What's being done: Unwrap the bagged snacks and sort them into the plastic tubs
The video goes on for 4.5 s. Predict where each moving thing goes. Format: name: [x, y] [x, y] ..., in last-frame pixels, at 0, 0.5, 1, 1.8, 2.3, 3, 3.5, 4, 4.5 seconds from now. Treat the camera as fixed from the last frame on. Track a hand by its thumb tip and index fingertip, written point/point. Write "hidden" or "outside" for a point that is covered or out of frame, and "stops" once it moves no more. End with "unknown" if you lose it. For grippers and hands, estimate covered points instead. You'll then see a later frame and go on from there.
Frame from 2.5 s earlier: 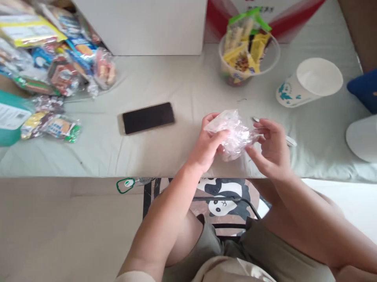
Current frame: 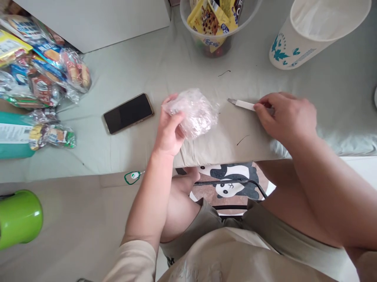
clear plastic bag: [194, 112] [208, 115] [210, 143] [209, 108] [219, 113] [213, 113] [216, 120] [204, 114] [197, 113]
small pink and beige snack packets: hidden hidden [212, 134] [215, 121] [215, 120] [215, 120] [215, 120] [199, 119] [203, 123]
white utility knife: [250, 107] [260, 105] stops
left hand: [183, 110]/[175, 98] [198, 115]/[189, 96] [211, 125]/[207, 116] [213, 126]/[198, 108] [201, 129]/[198, 135] [171, 118]/[164, 126] [172, 121]/[166, 118] [165, 95]/[170, 110] [172, 97]/[173, 120]
right hand: [255, 106]/[258, 107] [234, 135]/[225, 133] [236, 130]/[241, 112] [223, 132]/[222, 115] [242, 111]/[244, 104] [251, 105]/[251, 98] [263, 101]/[260, 93] [208, 137]/[200, 121] [193, 145]/[201, 107]

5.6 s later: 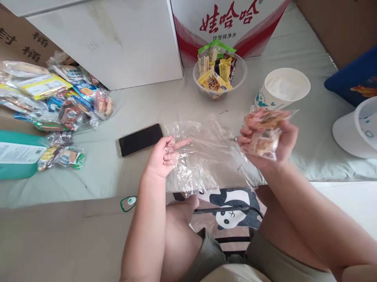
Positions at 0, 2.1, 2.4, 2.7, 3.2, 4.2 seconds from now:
clear plastic bag: [209, 155] [203, 154] [204, 154] [201, 154] [203, 154] [226, 163]
left hand: [173, 138]/[167, 148] [176, 139]/[166, 148] [176, 139]/[166, 149] [174, 140]/[164, 149] [169, 146]/[162, 153] [194, 124]/[184, 128]

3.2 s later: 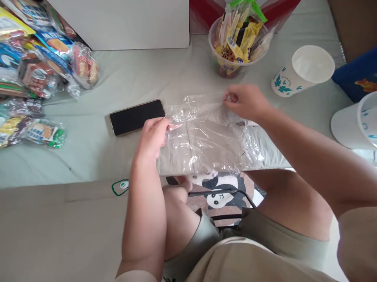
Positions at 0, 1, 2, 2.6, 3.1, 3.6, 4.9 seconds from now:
clear plastic bag: [209, 137] [233, 147] [219, 133] [227, 135] [244, 134] [234, 131] [231, 136]
left hand: [174, 126]/[167, 132] [204, 102]/[190, 107] [198, 99]/[189, 104] [195, 160]/[187, 135] [200, 139]/[198, 149] [191, 135]/[191, 145] [209, 161]/[213, 158]
right hand: [220, 105]/[223, 102] [289, 104]/[297, 103] [243, 135]/[240, 138] [267, 138]/[262, 149] [274, 137]/[267, 150] [269, 124]/[270, 136] [264, 150]/[266, 139]

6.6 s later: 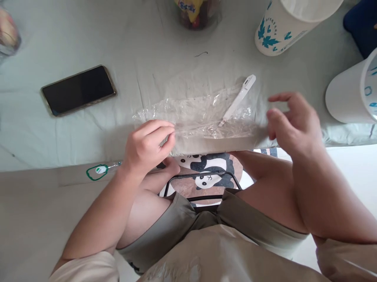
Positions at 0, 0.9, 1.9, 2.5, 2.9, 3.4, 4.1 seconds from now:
clear plastic bag: [200, 116] [220, 115] [200, 106] [204, 121] [198, 126] [199, 115] [203, 105]
left hand: [170, 133]/[177, 136] [188, 115]/[184, 101] [194, 117]/[195, 103] [179, 103]/[186, 112] [175, 99]/[179, 101] [173, 95]/[168, 78] [181, 101]/[183, 97]

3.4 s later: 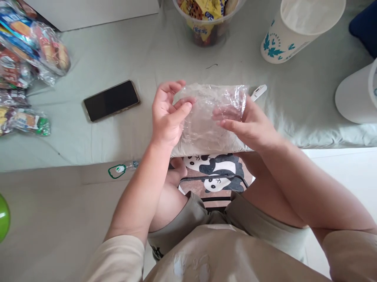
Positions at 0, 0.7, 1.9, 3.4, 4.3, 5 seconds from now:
clear plastic bag: [211, 118] [215, 108] [218, 109] [234, 91] hidden hidden
clear plastic tub of snacks: [207, 18] [207, 18] [207, 18] [207, 18] [207, 18] outside
white paper tub with teal leaf print: [302, 27] [302, 27] [302, 27] [302, 27] [302, 27] outside
left hand: [190, 102]/[184, 88] [196, 106]/[196, 102] [215, 119]/[213, 118] [235, 91]/[216, 93] [307, 33]/[300, 36] [209, 17]/[191, 24]
right hand: [217, 121]/[221, 105] [224, 115]/[223, 102] [215, 120]/[217, 116] [246, 90]/[242, 92] [341, 28]/[348, 22] [282, 44]/[285, 27]

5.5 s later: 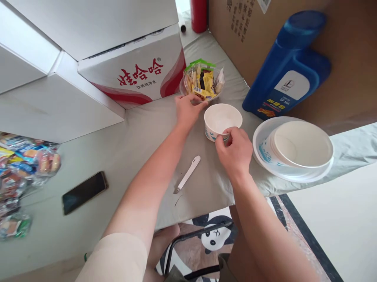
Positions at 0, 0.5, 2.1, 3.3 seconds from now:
clear plastic tub of snacks: [201, 84] [207, 52] hidden hidden
white paper tub with teal leaf print: [223, 122] [223, 113] hidden hidden
left hand: [208, 103]/[200, 101] [216, 61]/[209, 61] [67, 209]/[95, 207] [21, 230]/[48, 221]
right hand: [222, 137]/[222, 137] [221, 130]/[218, 129] unknown

